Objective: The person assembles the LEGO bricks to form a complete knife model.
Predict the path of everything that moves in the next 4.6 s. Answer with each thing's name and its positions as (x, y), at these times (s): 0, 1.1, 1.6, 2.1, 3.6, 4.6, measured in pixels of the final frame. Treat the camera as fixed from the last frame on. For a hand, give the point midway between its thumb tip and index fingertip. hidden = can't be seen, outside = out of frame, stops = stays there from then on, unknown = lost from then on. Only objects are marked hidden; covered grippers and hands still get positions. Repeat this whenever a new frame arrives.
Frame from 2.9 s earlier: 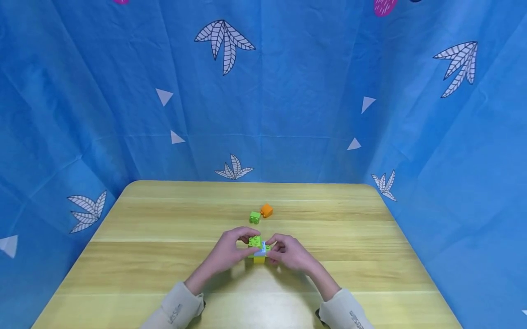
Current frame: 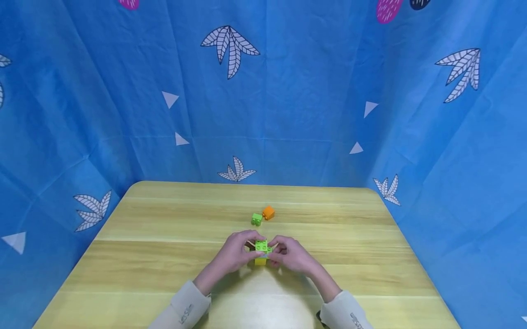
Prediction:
lime green square LEGO brick: (257, 219) (257, 219) (257, 219) (258, 218) (262, 206) (262, 222)
left hand: (267, 247) (265, 231) (260, 210) (264, 215) (267, 206) (269, 221)

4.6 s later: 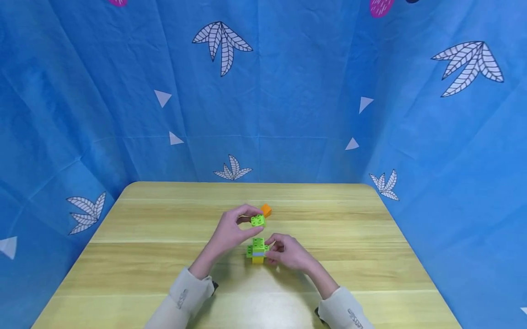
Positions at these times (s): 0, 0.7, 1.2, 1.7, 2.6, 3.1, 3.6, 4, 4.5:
lime green square LEGO brick: (258, 221) (257, 237) (258, 241) stops
left hand: (265, 220) (264, 237) (265, 241) stops

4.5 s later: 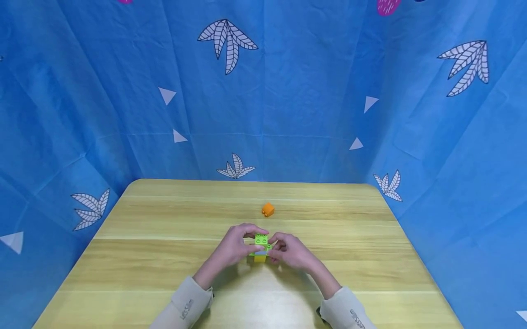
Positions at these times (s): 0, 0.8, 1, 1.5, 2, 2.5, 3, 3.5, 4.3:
left hand: (268, 240) (267, 240) (267, 240) (265, 235) (257, 246) (260, 249) stops
right hand: (269, 248) (268, 248) (269, 248) (269, 248) (269, 248) (269, 248) (269, 248) (268, 248) (272, 204)

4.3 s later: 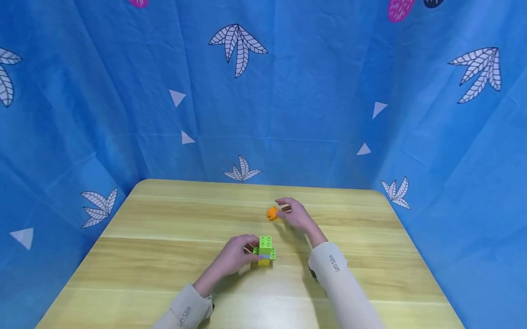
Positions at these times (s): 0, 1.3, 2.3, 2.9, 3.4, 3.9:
orange curved LEGO brick: (273, 213) (274, 217) (276, 218) (275, 219) (275, 222) (271, 227)
right hand: (278, 207) (275, 215) (277, 218) (275, 220) (274, 221) (272, 226)

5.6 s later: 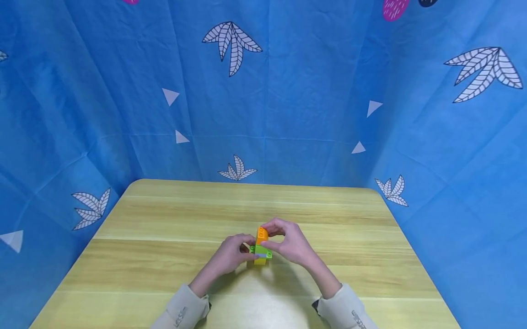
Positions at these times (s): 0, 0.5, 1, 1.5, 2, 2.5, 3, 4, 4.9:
right hand: (262, 236) (262, 237) (262, 237) (262, 237) (262, 237) (263, 240) (263, 241) (263, 240) (267, 249)

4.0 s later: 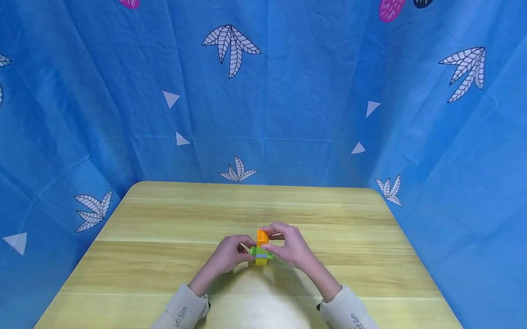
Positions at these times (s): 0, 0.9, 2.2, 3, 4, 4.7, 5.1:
yellow, green and blue LEGO knife handle: (261, 259) (261, 259) (261, 257) (261, 241) (262, 233) stops
lime green square LEGO brick: (262, 252) (262, 252) (262, 250) (262, 229) (263, 218) stops
lime green square LEGO brick: (262, 249) (262, 249) (262, 247) (262, 223) (263, 212) stops
orange curved LEGO brick: (263, 238) (262, 238) (262, 236) (262, 213) (262, 203) stops
left hand: (258, 252) (258, 253) (259, 251) (261, 233) (262, 222) stops
right hand: (263, 240) (267, 248) (267, 251) (266, 230) (268, 224) stops

